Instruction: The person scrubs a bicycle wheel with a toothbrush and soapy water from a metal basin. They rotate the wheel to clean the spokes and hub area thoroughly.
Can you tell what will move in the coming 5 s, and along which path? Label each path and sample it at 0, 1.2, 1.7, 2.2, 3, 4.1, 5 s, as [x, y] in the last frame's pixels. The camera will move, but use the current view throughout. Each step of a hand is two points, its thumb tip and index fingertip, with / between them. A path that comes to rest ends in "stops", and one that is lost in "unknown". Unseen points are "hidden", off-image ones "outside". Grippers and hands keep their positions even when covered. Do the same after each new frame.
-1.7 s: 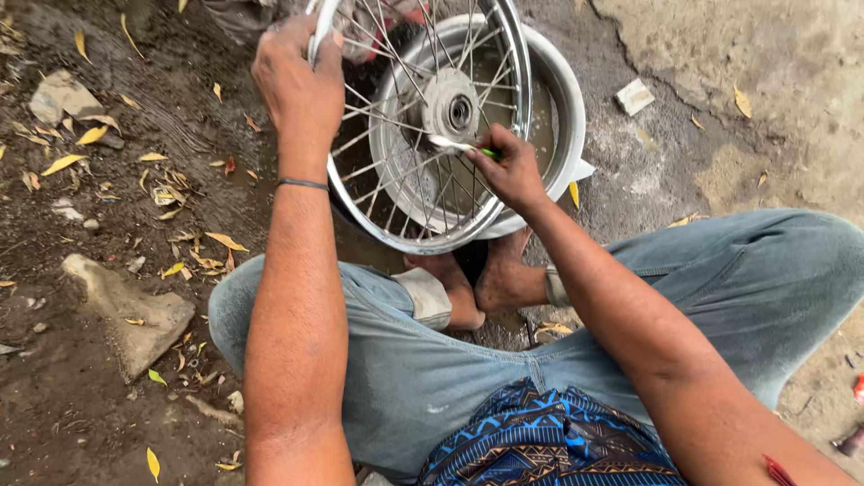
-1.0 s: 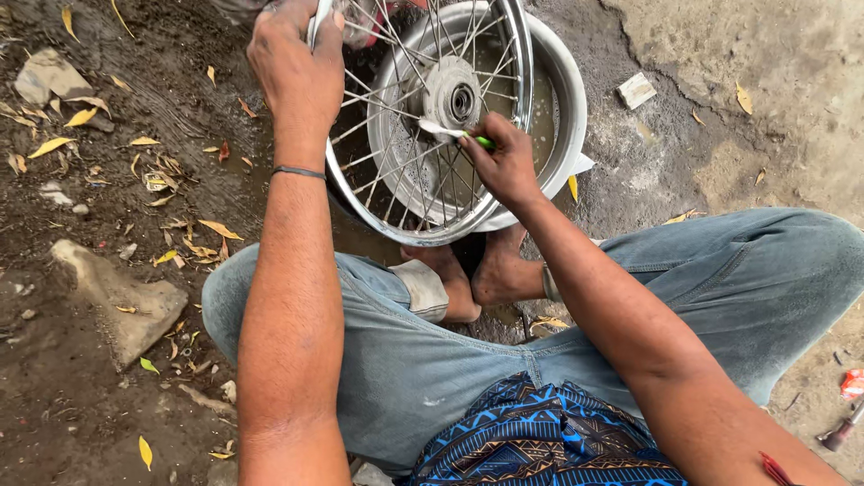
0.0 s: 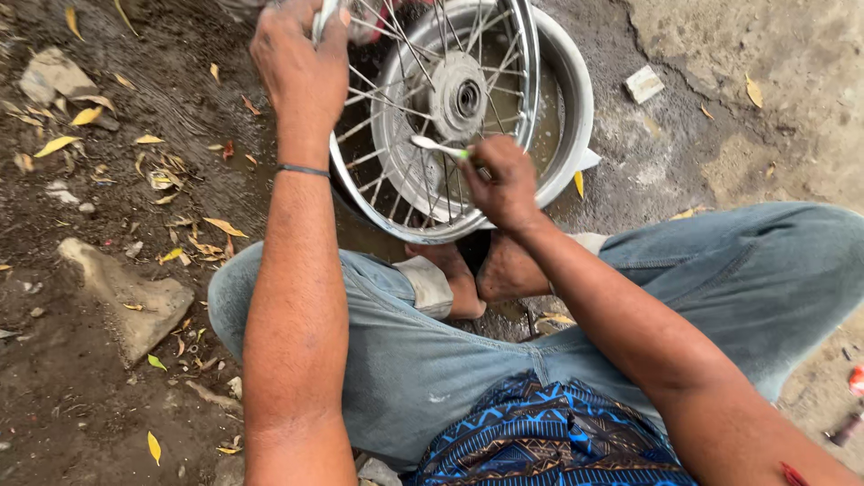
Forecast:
spoked metal wheel: [447, 96] [445, 94] [448, 98] [445, 99] [448, 101] [477, 117] [441, 106]
white and green toothbrush: [448, 150] [435, 173] [454, 139] [439, 169] [475, 179] [538, 159] [485, 167]
left hand: [337, 17]/[331, 19] [339, 10]/[331, 24] [341, 18]/[331, 21] [340, 17]/[332, 21] [342, 17]/[331, 22] [390, 49]/[363, 15] [328, 15]/[297, 29]
right hand: [462, 163]/[480, 170] [452, 180]/[470, 185] [462, 156]/[479, 167] [459, 165]/[475, 175] [486, 178]/[505, 176] [542, 184]/[540, 177] [485, 172]/[497, 177]

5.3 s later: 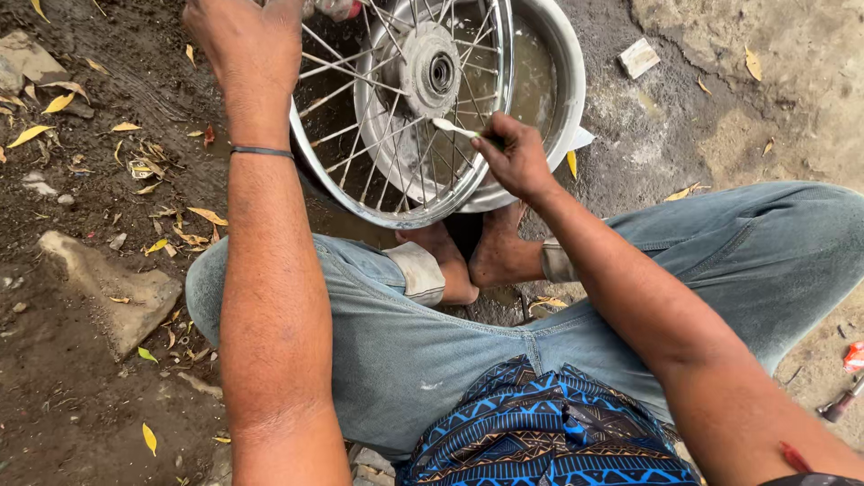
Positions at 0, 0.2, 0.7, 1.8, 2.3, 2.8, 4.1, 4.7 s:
spoked metal wheel: [417, 73] [414, 70] [414, 67] [427, 29] [422, 64] [419, 65] [422, 56] [424, 46]
white and green toothbrush: [468, 134] [448, 155] [531, 93] [614, 71] [465, 147] [478, 159] [476, 106] [461, 119]
right hand: [468, 150]/[481, 157] [457, 162]/[470, 164] [539, 108]/[540, 94] [608, 75]/[624, 83] [475, 161]/[480, 161] [481, 152]/[489, 149] [470, 137]/[474, 151] [467, 137]/[475, 146]

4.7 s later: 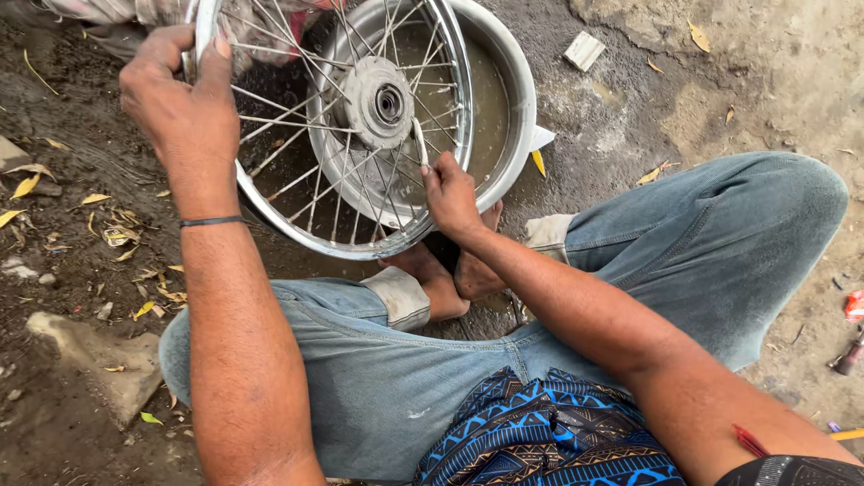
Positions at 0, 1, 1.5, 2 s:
white and green toothbrush: [424, 153] [441, 100] [457, 124] [431, 96]
left hand: [223, 59]/[213, 46] [233, 58]/[220, 49] [230, 58]/[219, 55] [238, 67]/[226, 62]
right hand: [432, 169]/[443, 176] [436, 109]/[452, 117] [452, 124]/[463, 138] [432, 102]/[451, 112]

